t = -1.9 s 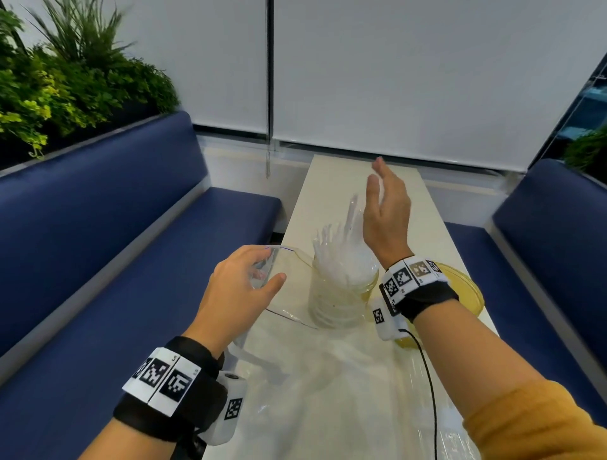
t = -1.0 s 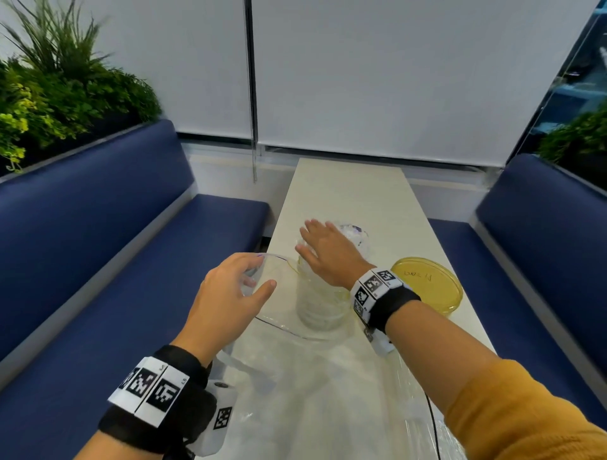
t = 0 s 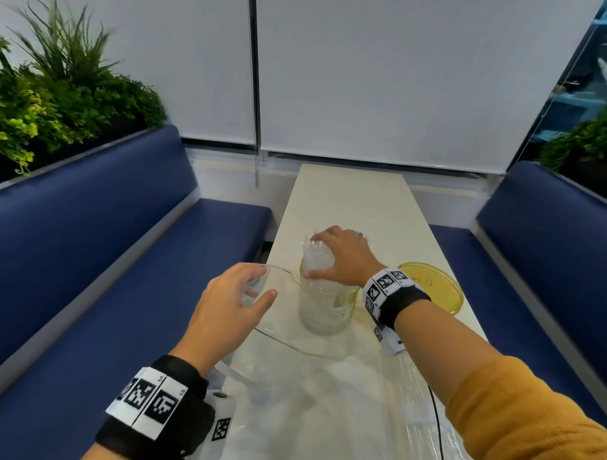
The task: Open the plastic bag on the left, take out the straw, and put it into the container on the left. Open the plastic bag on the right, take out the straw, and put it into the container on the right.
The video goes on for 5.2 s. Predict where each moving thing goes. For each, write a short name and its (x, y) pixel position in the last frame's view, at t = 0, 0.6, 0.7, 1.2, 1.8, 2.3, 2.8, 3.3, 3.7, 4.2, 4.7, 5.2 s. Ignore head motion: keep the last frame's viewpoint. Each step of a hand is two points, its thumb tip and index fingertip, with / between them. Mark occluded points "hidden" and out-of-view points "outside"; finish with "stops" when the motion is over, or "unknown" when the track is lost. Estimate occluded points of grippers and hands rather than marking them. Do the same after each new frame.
empty clear zip bag: (294, 370) (304, 386) (306, 390) (303, 410) (332, 436) outside stops
clear zip bag of straws: (422, 408) (422, 408) (422, 408) (422, 408) outside outside (341, 380) (395, 355) (445, 387) (407, 449) outside outside
left hand: (275, 287)/(269, 266) (292, 294)/(287, 273) (299, 297)/(297, 274) (345, 382)/(356, 351) outside/(422, 433) (392, 353)/(373, 341) (287, 361)/(277, 333) (305, 358)/(275, 325) (324, 284)/(317, 282) (383, 287)/(363, 316) (369, 289)/(354, 322) (362, 295)/(339, 337)
right hand: (306, 274)/(314, 239) (309, 277)/(325, 235) (309, 273)/(325, 229) (453, 326)/(467, 339) (487, 412)/(496, 420) (464, 389)/(461, 389) (470, 344)/(466, 364) (455, 285)/(435, 304) (408, 272)/(416, 294) (372, 322)/(363, 320) (369, 324)/(370, 345) (364, 322)/(366, 339)

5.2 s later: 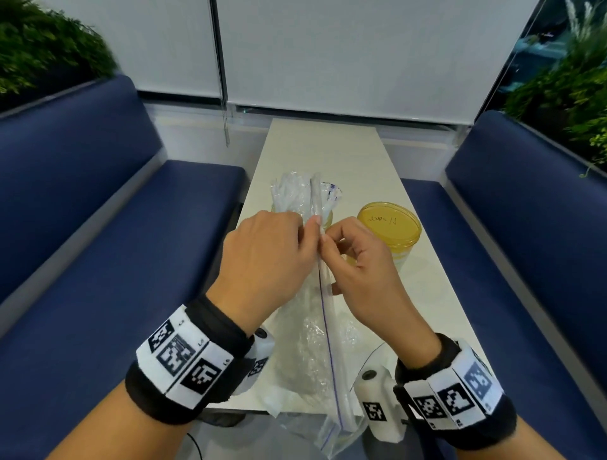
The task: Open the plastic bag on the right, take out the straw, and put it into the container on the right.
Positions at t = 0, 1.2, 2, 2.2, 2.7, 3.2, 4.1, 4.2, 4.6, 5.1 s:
clear zip bag of straws: (308, 318) (299, 284) (313, 298) (315, 302) (318, 316) (323, 312) (326, 306) (330, 299) (343, 288) (345, 281)
bundle of wrapped straws: hidden hidden hidden hidden hidden (322, 254) (342, 206) (363, 191) (505, 98) (407, 206)
left hand: (318, 213)/(298, 251) (279, 244)/(276, 218) (279, 263)/(313, 216) (297, 266)/(316, 217) (309, 272)/(326, 231) (343, 288)/(322, 231) (350, 251)/(328, 222) (355, 260)/(324, 230) (335, 261)/(329, 217) (321, 256)/(327, 214)
right hand: (321, 238)/(324, 254) (361, 237)/(368, 255) (391, 257)/(393, 255) (338, 236)/(335, 235) (312, 290)/(316, 271) (323, 254)/(316, 237) (315, 193)/(305, 204) (336, 168)/(328, 184) (469, 65)/(456, 85) (381, 184)/(396, 197)

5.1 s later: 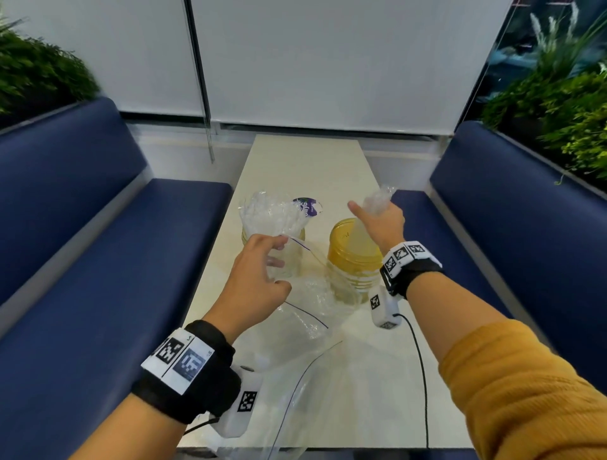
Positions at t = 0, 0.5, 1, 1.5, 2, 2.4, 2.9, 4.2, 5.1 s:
clear zip bag of straws: (302, 308) (299, 313) (290, 331) (300, 328) (303, 324) (306, 317) (315, 298) (316, 310) (307, 323)
bundle of wrapped straws: (368, 226) (359, 242) (359, 242) (359, 242) (359, 242) (359, 242) hidden hidden hidden
bundle of wrapped straws: hidden hidden hidden hidden (297, 235) (318, 211) (380, 204) hidden hidden
left hand: (284, 281)/(289, 237) (285, 280)/(289, 235) (289, 285)/(293, 235) (311, 296)/(298, 241) (299, 251)/(301, 243) (318, 267)/(301, 243) (311, 260)/(302, 220) (319, 270)/(304, 223) (302, 247)/(312, 235)
right hand: (349, 201)/(367, 214) (358, 182)/(379, 175) (283, 301)/(283, 282) (300, 280)/(293, 263) (270, 247)/(290, 209) (303, 186)/(289, 211) (372, 183)/(365, 198) (314, 270)/(306, 256) (266, 237)/(273, 236)

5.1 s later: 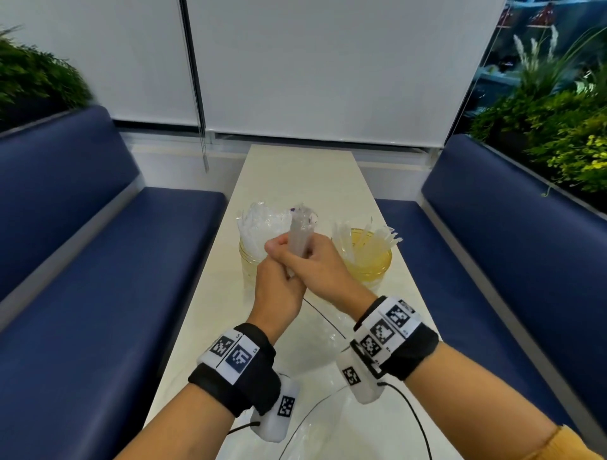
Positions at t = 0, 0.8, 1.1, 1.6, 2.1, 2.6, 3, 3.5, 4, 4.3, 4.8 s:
clear zip bag of straws: (308, 337) (312, 315) (312, 314) (314, 311) (315, 317) (311, 333) (317, 334) (323, 327) (319, 327) (311, 310) (314, 301)
bundle of wrapped straws: (300, 237) (377, 209) (367, 234) hidden hidden hidden hidden hidden hidden hidden hidden
bundle of wrapped straws: hidden hidden hidden hidden hidden hidden hidden (323, 260) (316, 228) (415, 149) (377, 212)
left hand: (303, 259)/(313, 247) (314, 274)/(301, 233) (315, 273)/(304, 232) (315, 272)/(304, 232) (315, 279)/(309, 232) (316, 288)/(308, 241) (314, 290)/(309, 241) (333, 276)/(318, 248) (321, 267)/(312, 246) (320, 275)/(303, 236) (312, 265)/(302, 224)
right hand: (267, 248)/(273, 247) (366, 189)/(367, 196) (348, 216)/(385, 194) (338, 218)/(351, 175) (334, 216)/(351, 241) (314, 303)/(320, 288) (322, 293)/(315, 279) (310, 251)/(307, 242) (296, 221)/(288, 234) (403, 123)/(397, 130) (364, 204)/(360, 207)

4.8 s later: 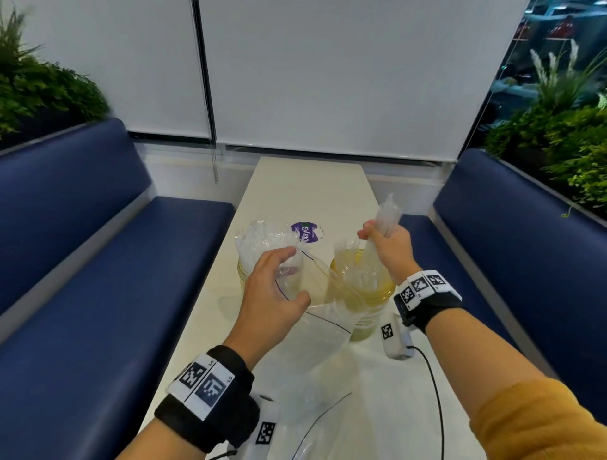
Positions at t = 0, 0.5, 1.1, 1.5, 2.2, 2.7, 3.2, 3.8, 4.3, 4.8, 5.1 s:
clear zip bag of straws: (308, 332) (312, 334) (311, 348) (313, 355) (317, 355) (306, 359) (309, 353) (306, 349) (309, 350) (311, 347) (312, 344)
bundle of wrapped straws: (379, 237) (364, 263) hidden hidden hidden hidden hidden hidden hidden hidden hidden
bundle of wrapped straws: hidden hidden hidden hidden (316, 277) (324, 254) (390, 210) (390, 214) (375, 246) (363, 274) hidden
left hand: (308, 292)/(299, 249) (307, 291)/(299, 248) (314, 303)/(309, 249) (315, 307)/(308, 254) (326, 279)/(320, 282) (346, 310)/(318, 275) (324, 311)/(313, 267) (315, 304)/(306, 265) (317, 304)/(307, 265) (318, 301)/(309, 262) (318, 300)/(312, 259)
right hand: (368, 225)/(364, 227) (374, 206)/(376, 195) (308, 318)/(315, 303) (324, 327)/(316, 303) (310, 287)/(312, 218) (312, 222)/(312, 227) (381, 180)/(387, 167) (382, 192)/(384, 169) (356, 231)/(367, 228) (354, 234)/(353, 220) (361, 232)/(363, 226)

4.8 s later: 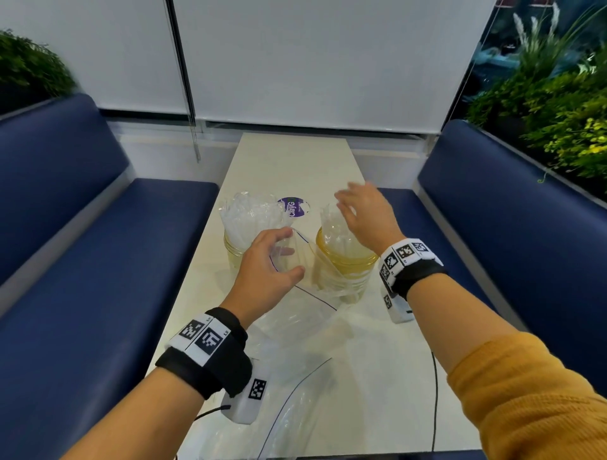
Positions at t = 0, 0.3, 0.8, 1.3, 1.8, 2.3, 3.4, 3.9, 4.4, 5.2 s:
clear zip bag of straws: (299, 308) (299, 306) (296, 318) (300, 322) (301, 319) (306, 317) (297, 311) (300, 309) (304, 311) (305, 313)
bundle of wrapped straws: hidden hidden hidden hidden (302, 264) (298, 247) (372, 177) (361, 201) (352, 221) hidden
left hand: (304, 265)/(294, 229) (304, 264)/(297, 225) (305, 279)/(302, 228) (304, 287)/(297, 235) (330, 286)/(309, 248) (315, 253)/(312, 245) (313, 269)/(294, 236) (311, 266)/(293, 233) (317, 267)/(300, 234) (312, 282)/(309, 232)
right hand: (338, 202)/(337, 188) (345, 199)/(347, 194) (302, 295)/(304, 288) (311, 302)/(300, 286) (317, 253)/(302, 249) (268, 212)/(273, 223) (360, 157)/(360, 153) (334, 194)/(366, 163) (364, 170)/(359, 165) (314, 234)/(332, 259)

